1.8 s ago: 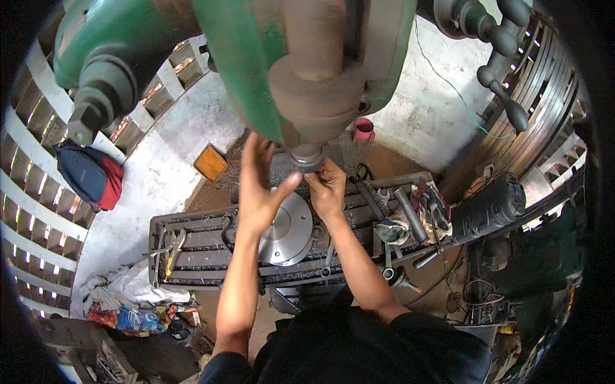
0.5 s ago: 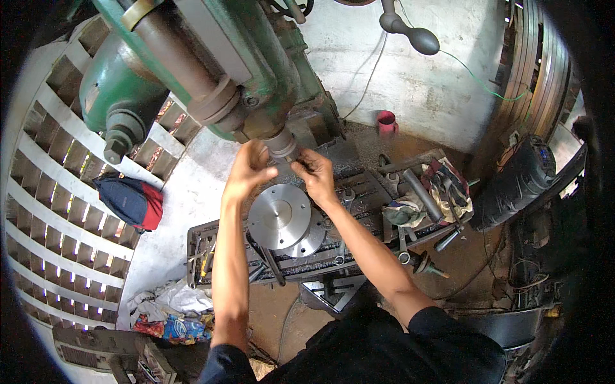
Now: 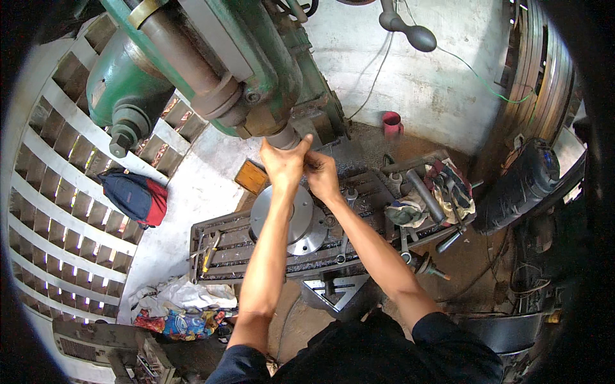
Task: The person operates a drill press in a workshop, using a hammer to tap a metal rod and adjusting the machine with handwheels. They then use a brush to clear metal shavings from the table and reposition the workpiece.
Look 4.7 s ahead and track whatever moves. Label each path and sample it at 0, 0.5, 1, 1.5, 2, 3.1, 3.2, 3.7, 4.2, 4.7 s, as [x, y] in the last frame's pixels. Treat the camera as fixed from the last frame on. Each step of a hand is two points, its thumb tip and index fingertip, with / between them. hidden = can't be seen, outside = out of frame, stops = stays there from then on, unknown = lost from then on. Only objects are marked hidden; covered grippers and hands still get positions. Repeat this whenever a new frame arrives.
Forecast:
steel collet chuck nut: [283, 140] [289, 147] [289, 151] [291, 150] [288, 150] [288, 155] [288, 154] [289, 152] [290, 150] hidden
left hand: [308, 136]/[288, 128] [298, 129]/[295, 127] [295, 138]/[299, 136] [299, 141]/[303, 135] [298, 144]/[300, 139] [299, 148]/[306, 138] [298, 144]/[303, 141] [300, 149]/[301, 139] [301, 143]/[303, 137] [302, 152]/[305, 145]
right hand: [296, 163]/[295, 158] [275, 159]/[290, 129] [290, 172]/[275, 135] [293, 172]/[280, 141] [278, 168]/[285, 132] [295, 174]/[280, 138] [290, 176]/[277, 144] [288, 171]/[287, 136] [279, 165]/[288, 136] [294, 175]/[284, 148]

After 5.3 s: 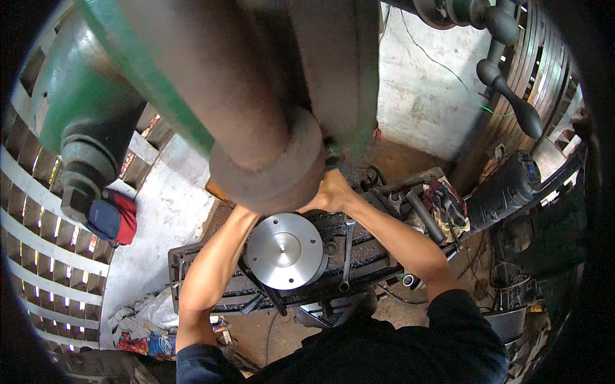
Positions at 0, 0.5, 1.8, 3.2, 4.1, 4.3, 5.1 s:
hook spanner: [273, 295] [273, 295] [264, 287] [317, 254] [360, 215] stops
thick round metal bar: [426, 217] [426, 217] [426, 217] [426, 217] [426, 217] [426, 217] [449, 223]
steel collet chuck nut: hidden [297, 168] [300, 186] stops
left hand: [312, 185]/[314, 172] [301, 171]/[294, 153] [277, 302]/[261, 298] [317, 254]/[335, 245] [357, 214]/[369, 195] [359, 216]/[370, 197] [378, 218]/[394, 196]
right hand: [297, 212]/[295, 174] [309, 212]/[315, 159] [442, 226]/[446, 207] [343, 245]/[340, 226] [424, 192]/[429, 190] [425, 226]/[427, 217] [450, 224]/[444, 224]

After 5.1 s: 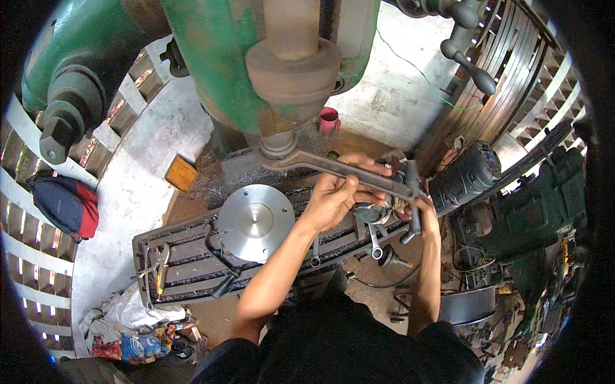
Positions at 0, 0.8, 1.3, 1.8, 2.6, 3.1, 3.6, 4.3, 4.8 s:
hook spanner: [338, 170] [337, 160] [334, 136] [338, 165] [332, 182] [335, 176] [334, 141] [339, 174] [329, 186]
thick round metal bar: [414, 197] [396, 196] [394, 198] [415, 197] [403, 264] [366, 279] [392, 166] [390, 263] [386, 262]
left hand: [354, 177]/[366, 160] [350, 168]/[356, 158] [347, 138]/[351, 131] [336, 162]/[347, 155] [324, 176]/[337, 173] [331, 172]/[344, 167] [337, 143]/[343, 136] [327, 167]/[341, 161] [313, 175]/[329, 175]
right hand: [415, 197]/[409, 198] [369, 212]/[377, 216] [371, 163]/[371, 173] [389, 206]/[391, 203] [369, 272]/[377, 274] [345, 269]/[355, 266] [363, 179]/[369, 183] [350, 269]/[360, 269] [350, 269]/[361, 269]

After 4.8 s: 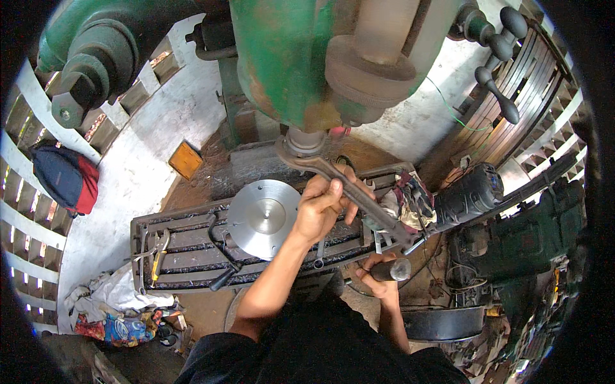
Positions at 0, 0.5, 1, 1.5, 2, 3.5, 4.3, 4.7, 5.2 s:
hook spanner: [350, 190] [347, 193] [355, 182] [350, 185] [305, 211] [293, 214] [308, 212] [328, 213] [341, 203]
thick round metal bar: [389, 271] [369, 278] [359, 297] [379, 269] [374, 288] [277, 298] [275, 319] [322, 266] [319, 320]
left hand: [336, 177]/[351, 179] [338, 182]/[354, 179] [355, 181]/[362, 174] [344, 177]/[356, 173] [287, 182]/[324, 175] [274, 181]/[314, 183] [290, 185]/[322, 180] [303, 184]/[329, 179] [323, 184]/[343, 182]
right hand: [355, 274]/[365, 275] [338, 283]/[349, 284] [350, 263]/[357, 257] [351, 271]/[361, 271] [342, 295]/[351, 292] [275, 318]/[276, 302] [281, 302]/[284, 291] [298, 293]/[301, 277] [323, 292]/[324, 280]

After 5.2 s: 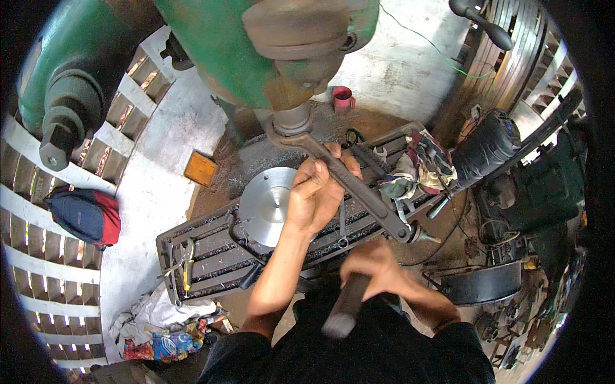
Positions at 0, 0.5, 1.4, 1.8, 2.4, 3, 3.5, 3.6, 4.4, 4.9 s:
hook spanner: [344, 177] [358, 153] [354, 108] [345, 116] [343, 179] [355, 135] [361, 134] [361, 133] [340, 98] [357, 153]
thick round metal bar: [348, 302] [376, 264] [416, 150] [416, 161] [431, 251] [423, 252] [416, 178] [429, 217] [415, 132] [434, 204]
left hand: [320, 161]/[342, 155] [340, 149]/[354, 143] [343, 113]/[348, 101] [340, 114]/[346, 103] [316, 165]/[342, 156] [342, 131]/[355, 122] [364, 135]/[361, 123] [363, 136]/[360, 123] [344, 98]/[343, 90] [335, 150]/[351, 141]
right hand: [349, 272]/[348, 260] [363, 245]/[368, 236] [378, 131]/[383, 128] [387, 166]/[391, 165] [396, 261]/[402, 255] [386, 260]/[395, 255] [391, 184]/[395, 183] [395, 181]/[400, 181] [386, 135]/[389, 138] [403, 213]/[408, 216]

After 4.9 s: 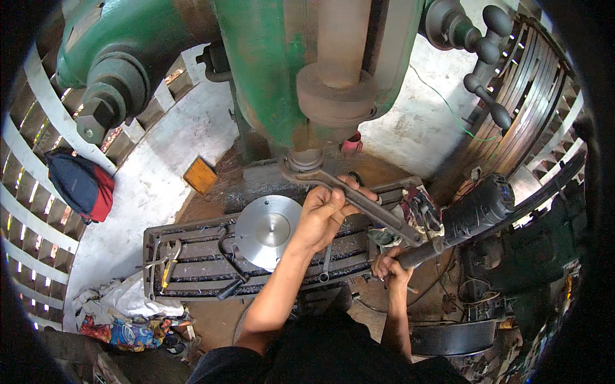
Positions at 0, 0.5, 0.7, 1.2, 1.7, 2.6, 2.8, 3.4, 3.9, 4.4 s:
hook spanner: [356, 198] [356, 199] [356, 199] [356, 189] [357, 160] [301, 224] [320, 221] [325, 223] [341, 214] [361, 180]
thick round metal bar: [417, 255] [377, 295] [366, 304] [380, 282] [401, 199] [364, 309] [357, 314] [297, 337] [325, 330] [403, 219]
left hand: [337, 192]/[353, 187] [347, 190]/[358, 186] [345, 191]/[357, 188] [348, 183]/[361, 180] [353, 158]/[365, 153] [282, 188]/[315, 201] [296, 195]/[326, 204] [300, 192]/[329, 201] [316, 191]/[343, 196] [344, 177]/[360, 174]
right hand: [387, 259]/[390, 263] [343, 296]/[352, 295] [348, 286]/[358, 283] [360, 253]/[367, 253] [376, 214]/[379, 214] [333, 311]/[342, 306] [325, 315]/[329, 307] [307, 318]/[304, 302] [328, 309]/[331, 299] [368, 239]/[371, 239]

